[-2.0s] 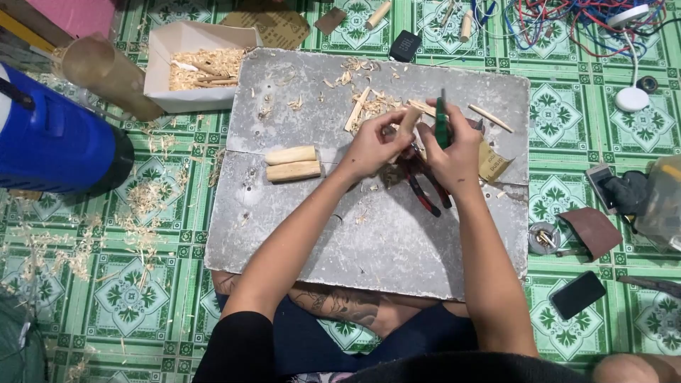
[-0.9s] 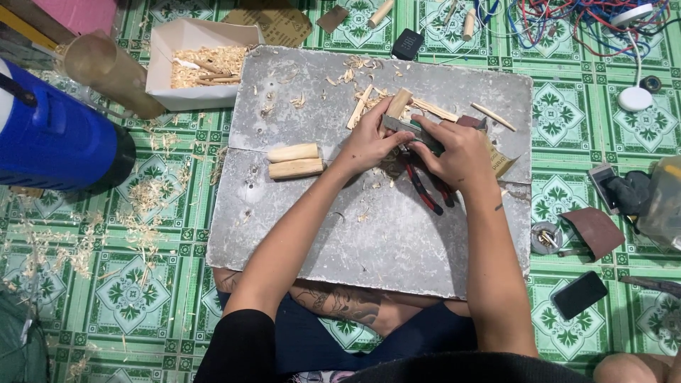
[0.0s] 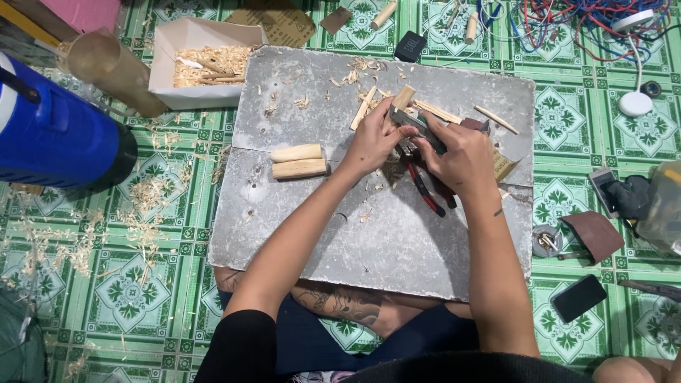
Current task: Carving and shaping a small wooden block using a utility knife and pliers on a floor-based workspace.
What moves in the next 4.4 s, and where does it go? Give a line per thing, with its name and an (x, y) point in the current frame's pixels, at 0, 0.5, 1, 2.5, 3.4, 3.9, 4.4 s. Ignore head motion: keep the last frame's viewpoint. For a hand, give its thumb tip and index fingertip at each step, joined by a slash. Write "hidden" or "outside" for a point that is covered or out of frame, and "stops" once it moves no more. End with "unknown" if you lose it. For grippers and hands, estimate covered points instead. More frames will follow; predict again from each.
left hand: (419, 129)/(412, 106) (419, 127)/(404, 109) (414, 136)/(409, 109) (413, 130)/(402, 126) (414, 121)/(397, 129) (419, 138)/(406, 136) (416, 139)/(409, 130)
right hand: (419, 138)/(420, 115) (422, 139)/(424, 112) (419, 149)/(418, 122) (420, 143)/(423, 120) (419, 139)/(426, 113) (420, 150)/(422, 127) (418, 152)/(419, 129)

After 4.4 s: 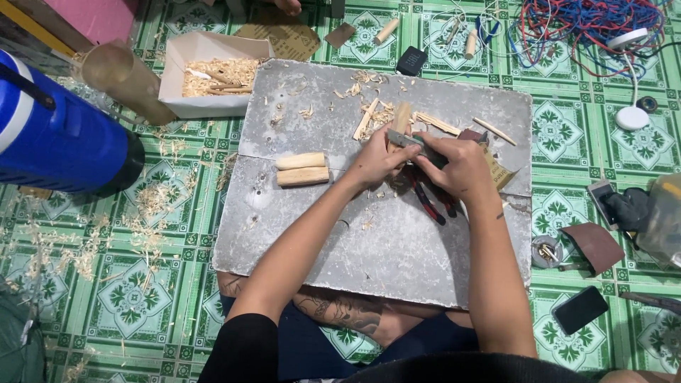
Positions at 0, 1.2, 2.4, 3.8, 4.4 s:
left hand: (417, 147)/(410, 138) (420, 139)/(404, 134) (415, 148)/(412, 131) (417, 130)/(395, 136) (413, 145)/(404, 140)
right hand: (419, 159)/(420, 137) (420, 150)/(423, 126) (420, 156)/(422, 134) (422, 144)/(428, 124) (422, 151)/(421, 128)

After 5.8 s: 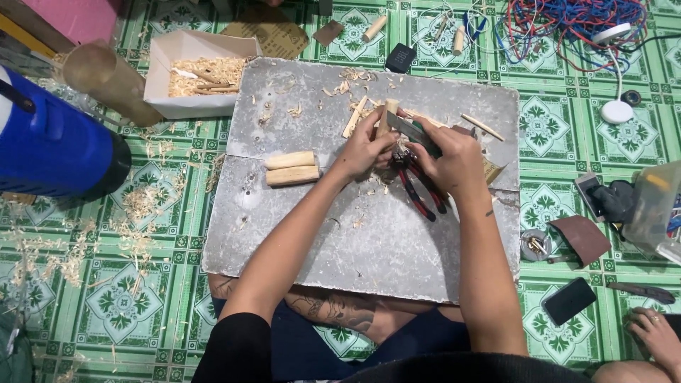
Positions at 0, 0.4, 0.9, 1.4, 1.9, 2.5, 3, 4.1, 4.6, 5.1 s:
small rounded wooden block: (386, 121) (390, 118) (389, 120) (387, 124) (389, 124) (386, 122) (389, 123) (401, 137) (392, 116) (386, 99)
green utility knife: (418, 134) (414, 138) (416, 132) (426, 124) (414, 135) (414, 136) (411, 143) (445, 120) (433, 122) (415, 120)
left hand: (397, 135)/(404, 113) (406, 137)/(399, 128) (412, 131)/(392, 137) (406, 131)/(395, 122) (408, 144)/(398, 132) (411, 133)/(391, 142) (408, 148)/(397, 137) (406, 147)/(406, 128) (386, 115)/(393, 105) (378, 110)/(389, 95)
right hand: (412, 144)/(416, 120) (411, 148)/(411, 124) (414, 143)/(417, 118) (415, 135)/(430, 113) (409, 145)/(412, 119) (411, 143)/(413, 119) (410, 153)/(410, 130) (422, 132)/(427, 124) (418, 131)/(424, 123) (413, 134)/(417, 108)

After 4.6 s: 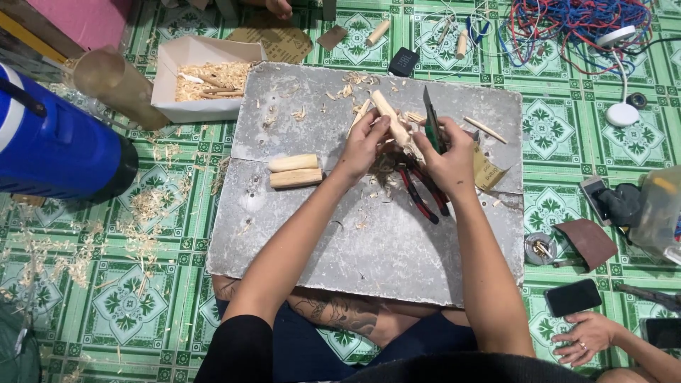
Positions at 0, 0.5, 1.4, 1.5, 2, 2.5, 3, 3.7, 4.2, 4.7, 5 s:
small rounded wooden block: (392, 119) (385, 102) (388, 108) (389, 112) (391, 112) (391, 114) (388, 117) (385, 119) (391, 117) (389, 126) (386, 126)
green utility knife: (432, 124) (414, 123) (414, 138) (413, 138) (410, 140) (412, 135) (414, 134) (413, 131) (417, 126) (413, 132) (413, 132)
left hand: (386, 118)/(393, 108) (378, 113)/(389, 99) (381, 125)/(395, 109) (384, 132)/(397, 114) (400, 144)/(399, 113) (411, 133)/(396, 134) (409, 132)/(395, 130) (406, 125)/(393, 131) (396, 121)/(400, 117) (415, 138)/(395, 137) (411, 136)/(385, 143)
right hand: (418, 133)/(423, 126) (412, 136)/(416, 111) (408, 149)/(412, 122) (410, 149)/(412, 122) (409, 152)/(407, 128) (411, 147)/(412, 123) (411, 145)/(414, 119) (408, 143)/(416, 117) (415, 140)/(424, 114) (415, 144)/(418, 119) (414, 145)/(415, 120)

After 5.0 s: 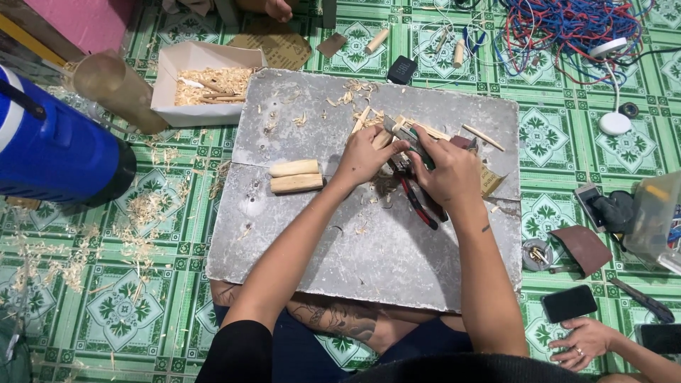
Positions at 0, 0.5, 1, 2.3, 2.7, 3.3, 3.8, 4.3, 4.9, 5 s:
green utility knife: (413, 141) (413, 140) (428, 128) (418, 141) (412, 142) (416, 146) (416, 150) (416, 138) (417, 146) (416, 146)
left hand: (411, 145)/(385, 152) (411, 141)/(385, 153) (405, 138)/(390, 143) (402, 139)/(392, 135) (400, 136)/(383, 143) (398, 144)/(394, 133) (404, 153)/(398, 142) (409, 137)/(393, 150) (399, 140)/(396, 134) (402, 141)/(395, 142)
right hand: (413, 154)/(415, 129) (411, 155)/(417, 127) (425, 140)/(435, 118) (414, 153)/(420, 128) (412, 155)/(414, 130) (416, 159)/(417, 134) (415, 163)/(415, 138) (415, 150)/(421, 125) (418, 159)/(418, 134) (417, 159)/(417, 134)

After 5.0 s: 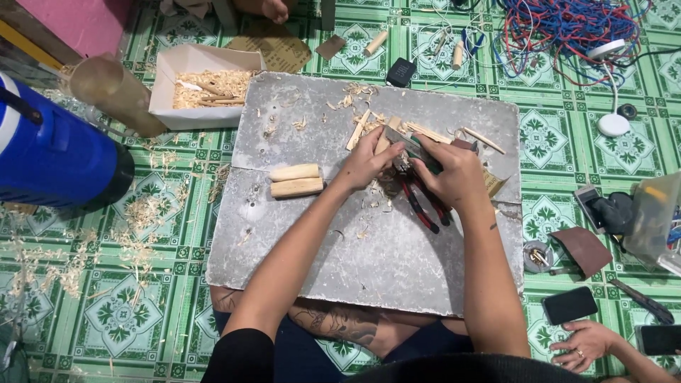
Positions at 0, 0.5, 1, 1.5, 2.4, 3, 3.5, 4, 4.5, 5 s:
small rounded wooden block: (386, 138) (382, 137) (380, 139) (382, 142) (376, 140) (351, 121) (372, 120) (412, 142) (389, 133) (386, 131)
green utility knife: (416, 149) (415, 147) (414, 152) (415, 148) (425, 136) (413, 143) (429, 131) (450, 134) (415, 145) (411, 154)
left hand: (402, 144)/(395, 144) (408, 137)/(382, 152) (408, 151)/(389, 153) (410, 147)/(385, 161) (372, 125)/(385, 127) (371, 116)/(372, 110) (367, 115)/(368, 104) (410, 158)/(392, 147) (396, 154)/(396, 121) (402, 157)/(401, 125)
right hand: (417, 162)/(417, 137) (416, 157)/(419, 134) (413, 164)/(412, 140) (415, 159)/(414, 134) (416, 145)/(427, 123) (415, 155)/(418, 132) (428, 141)/(428, 129) (418, 144)/(433, 119) (411, 157)/(415, 133) (408, 166)/(408, 139)

